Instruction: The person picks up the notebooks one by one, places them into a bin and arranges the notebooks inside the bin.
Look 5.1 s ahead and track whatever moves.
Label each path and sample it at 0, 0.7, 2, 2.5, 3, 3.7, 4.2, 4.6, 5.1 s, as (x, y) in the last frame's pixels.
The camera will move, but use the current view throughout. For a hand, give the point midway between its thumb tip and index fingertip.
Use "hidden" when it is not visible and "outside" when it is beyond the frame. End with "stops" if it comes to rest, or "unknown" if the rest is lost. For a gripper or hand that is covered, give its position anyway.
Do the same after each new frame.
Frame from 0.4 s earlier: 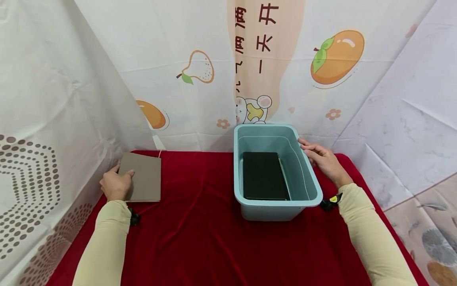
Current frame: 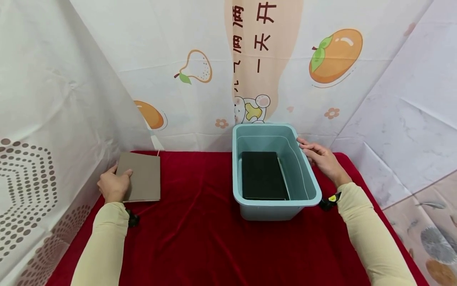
gray-brown notebook: (139, 177) (141, 175) (150, 164) (153, 159) (158, 154) (169, 144) (180, 140) (187, 137) (203, 133)
left hand: (117, 167) (118, 164) (128, 152) (130, 146) (135, 140) (146, 131) (156, 127) (163, 124) (176, 119)

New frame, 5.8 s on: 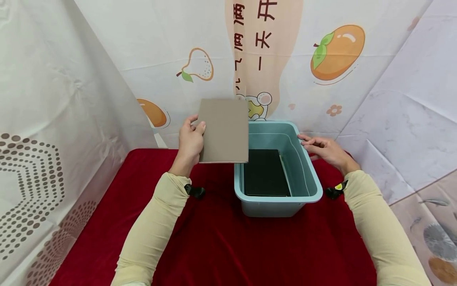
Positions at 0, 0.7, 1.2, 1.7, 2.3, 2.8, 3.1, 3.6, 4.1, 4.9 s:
gray-brown notebook: (224, 130) (239, 126) (250, 126) (257, 126) (261, 132) (264, 137) (267, 142) (271, 146) (274, 147) (271, 153)
left hand: (198, 117) (213, 113) (225, 113) (232, 112) (238, 115) (243, 120) (250, 128) (254, 129) (253, 130) (254, 135)

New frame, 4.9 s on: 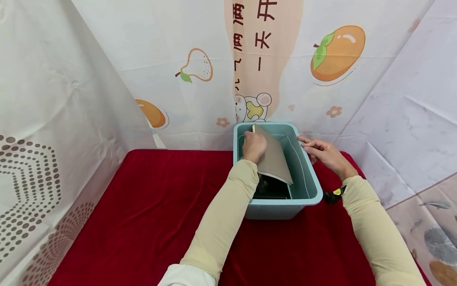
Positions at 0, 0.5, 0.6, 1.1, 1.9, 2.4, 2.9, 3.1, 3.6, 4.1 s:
gray-brown notebook: (271, 154) (269, 163) (269, 164) (268, 166) (267, 168) (266, 171) stops
left hand: (254, 136) (254, 141) (254, 142) (256, 146) (253, 147) (253, 145) (258, 145) (262, 145) (269, 135) (263, 119)

